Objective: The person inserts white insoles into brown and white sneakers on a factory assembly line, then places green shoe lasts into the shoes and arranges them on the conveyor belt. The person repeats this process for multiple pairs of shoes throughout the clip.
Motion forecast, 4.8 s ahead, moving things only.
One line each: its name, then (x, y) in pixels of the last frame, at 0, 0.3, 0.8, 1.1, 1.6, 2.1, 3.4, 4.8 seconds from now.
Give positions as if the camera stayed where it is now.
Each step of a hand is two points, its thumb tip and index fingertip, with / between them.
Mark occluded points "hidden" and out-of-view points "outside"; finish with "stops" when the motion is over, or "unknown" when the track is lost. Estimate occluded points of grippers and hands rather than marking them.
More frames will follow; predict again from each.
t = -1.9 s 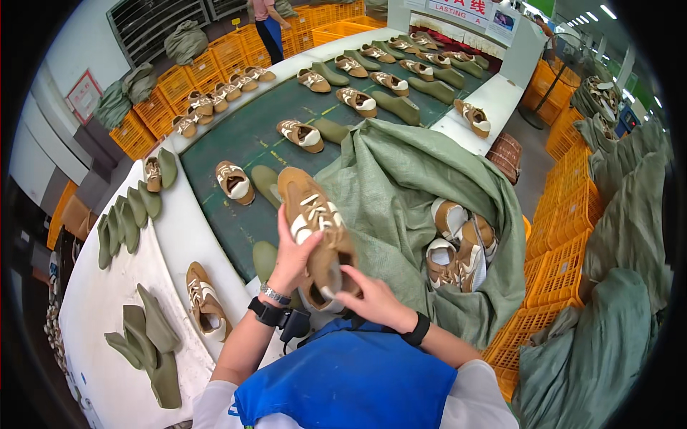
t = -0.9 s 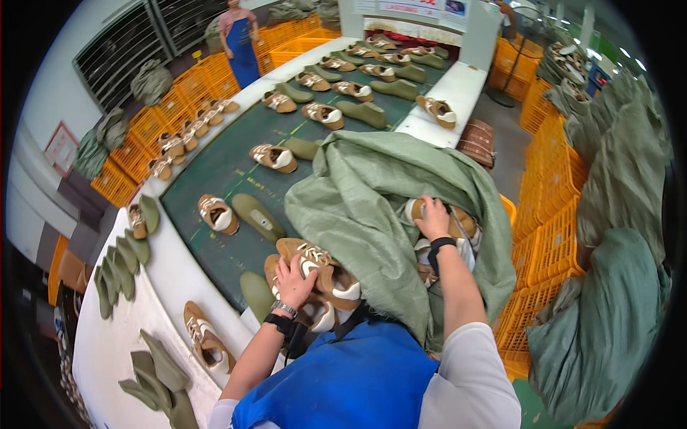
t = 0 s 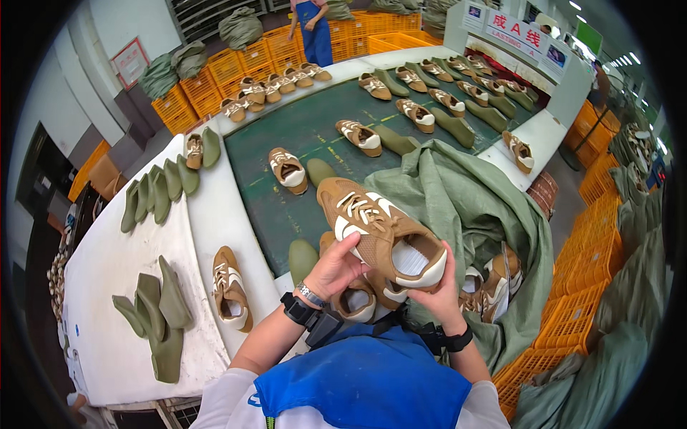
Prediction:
brown and white sneaker: (380, 234) (245, 239) (231, 314) (235, 309) (222, 305) stops
brown and white sneaker: hidden hidden hidden (474, 284) (496, 272) (399, 260) (250, 286) (250, 286)
brown and white sneaker: hidden hidden hidden hidden hidden (494, 283) (500, 221) (183, 340)
left hand: (358, 234)/(370, 223) (228, 240)/(231, 227) (221, 322)/(213, 304) (223, 306)/(207, 283) (298, 282)/(295, 259) (368, 266)/(382, 258) (199, 292)/(190, 278) (329, 262)/(300, 223)
right hand: (406, 294)/(441, 240) (445, 268)/(460, 238) (475, 264)/(477, 255) (456, 294)/(469, 274) (502, 256)/(509, 257) (365, 336)/(357, 328) (503, 251)/(525, 221) (365, 234)/(356, 214)

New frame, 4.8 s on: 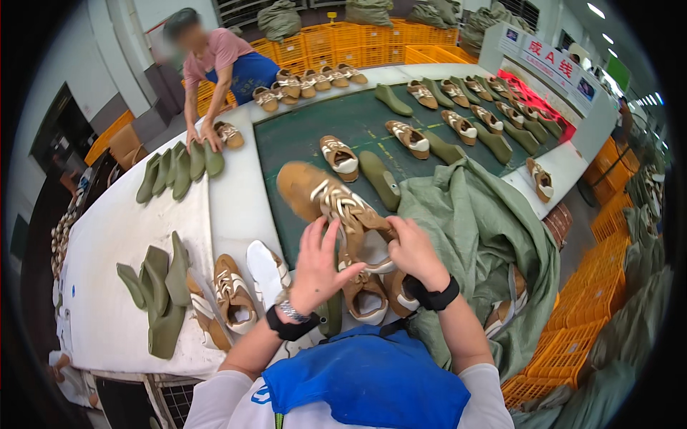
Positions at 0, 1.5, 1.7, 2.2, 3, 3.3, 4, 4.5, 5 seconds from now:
brown and white sneaker: (336, 212) (197, 286) (193, 286) (205, 274) (353, 272) (340, 270) stops
brown and white sneaker: (508, 302) hidden hidden (510, 305) (501, 302) (500, 262) (372, 277) (375, 251) (366, 255)
left hand: (358, 262)/(336, 220) (189, 293)/(182, 280) (182, 292)/(176, 280) (197, 283)/(189, 268) (345, 286)/(334, 252) (351, 274)/(349, 240) (313, 273)/(331, 259) (252, 242)/(251, 233) (185, 314)/(170, 307)
right hand: (395, 240)/(389, 219) (489, 272)/(487, 271) (495, 299)/(494, 299) (494, 313)/(512, 312) (495, 312)/(505, 310) (520, 276)/(526, 260) (444, 256)/(415, 230) (424, 265)/(420, 253) (412, 271)/(413, 257)

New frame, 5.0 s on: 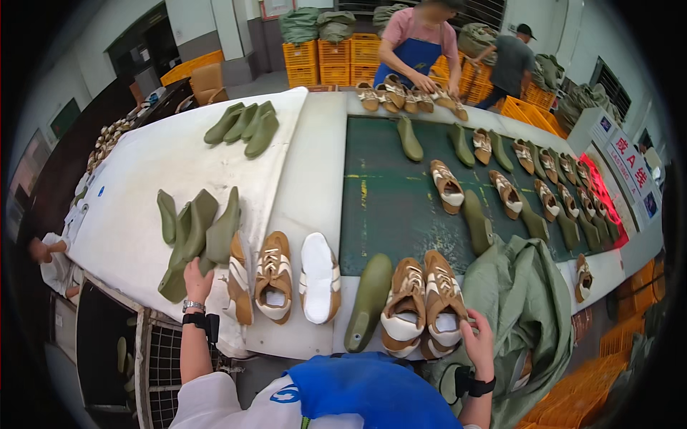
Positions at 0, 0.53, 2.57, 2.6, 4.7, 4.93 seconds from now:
brown and white sneaker: (443, 300) (450, 296) (437, 290) (440, 288) (429, 193) (429, 193)
green shoe last: (222, 228) (227, 230) (450, 217) (450, 217) (441, 214) (457, 223)
left hand: (213, 272)/(201, 259) (222, 259)/(219, 265) (439, 304)/(442, 277) (441, 303)/(444, 279) (341, 302)/(343, 286) (359, 306)/(366, 293)
right hand: (464, 326)/(469, 313) (465, 323)/(467, 313) (453, 307)/(459, 288) (454, 307)/(460, 287) (443, 214)/(439, 198) (523, 288)/(515, 288)

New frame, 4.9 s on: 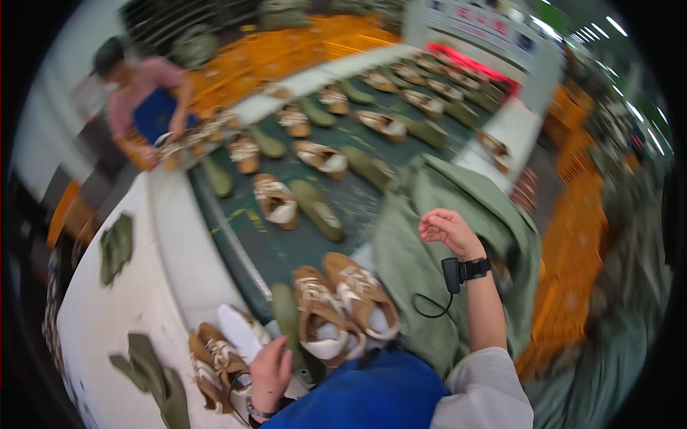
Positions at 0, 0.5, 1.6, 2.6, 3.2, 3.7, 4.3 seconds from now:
brown and white sneaker: hidden (485, 279) (536, 309) (488, 315) (243, 272) (254, 304) (259, 309)
left hand: (288, 354)/(283, 341) (324, 354)/(327, 339) (347, 362)/(354, 350) (363, 365)/(364, 338) (293, 334)/(239, 298) (268, 332)/(225, 306) (243, 334)/(242, 323)
right hand: (434, 219)/(426, 223) (479, 306)/(487, 300) (545, 294)/(541, 290) (509, 303)/(496, 279) (255, 295)/(258, 283) (286, 316)/(257, 282) (293, 321)/(262, 320)

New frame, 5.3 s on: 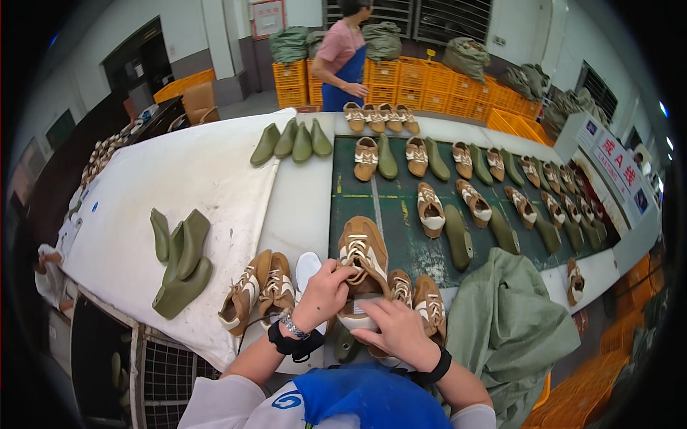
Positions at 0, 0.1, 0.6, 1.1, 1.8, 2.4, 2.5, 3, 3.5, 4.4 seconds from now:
brown and white sneaker: (399, 290) (399, 290) (399, 290) (399, 290) (399, 290) (399, 290) (399, 290) (399, 290) (399, 290) (402, 315)
brown and white sneaker: (363, 268) (369, 270) (464, 292) (449, 320) (488, 361) (499, 342) (495, 307) (429, 239) (396, 217) (399, 209)
green shoe last: (182, 290) (182, 290) (193, 289) (265, 262) (405, 207) (427, 228) stops
left hand: (344, 282)/(356, 270) (328, 285)/(332, 260) (183, 302)/(173, 295) (199, 310)/(196, 307) (401, 207)/(385, 206) (420, 252)/(415, 248) (410, 257)/(410, 252) (345, 344)/(350, 329) (314, 340)/(313, 326) (348, 345)/(344, 326)
right hand: (359, 330)/(367, 309) (368, 327)/(377, 307) (457, 305)/(464, 298) (464, 327)/(474, 317) (495, 381)/(509, 374) (500, 368)/(517, 357) (493, 353)/(510, 339) (443, 287)/(450, 271) (400, 228)/(404, 216) (393, 356)/(406, 342)

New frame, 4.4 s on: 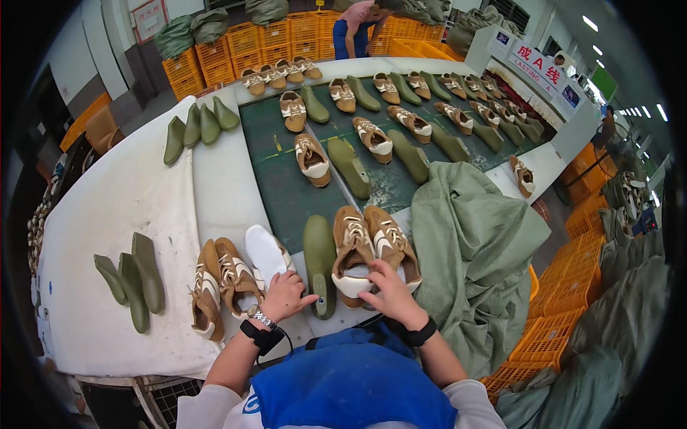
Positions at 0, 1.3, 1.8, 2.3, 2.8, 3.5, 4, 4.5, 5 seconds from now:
brown and white sneaker: (353, 253) (360, 260) (359, 259) (356, 260) (354, 263) (354, 263) (354, 263) (335, 260) (291, 277)
green shoe last: (319, 264) (281, 182) (279, 196) (290, 188) (300, 188) stops
green woven sack: (472, 257) (472, 257) (472, 257) (472, 257) (507, 258) (498, 289) (476, 284) stops
left hand: (316, 302)/(304, 285) (282, 182)/(271, 171) (278, 211)/(266, 197) (307, 216)/(299, 201) (354, 224)/(358, 209) (369, 255)/(380, 235) (337, 305)/(342, 279) (302, 297)/(289, 273) (297, 307)/(283, 287)
right hand: (362, 296)/(368, 278) (376, 298)/(382, 287) (370, 295)/(376, 286) (389, 290)/(397, 272) (547, 300)/(545, 291) (473, 313)/(473, 313) (444, 269)/(442, 267) (342, 321)/(339, 303) (309, 328)/(297, 312)

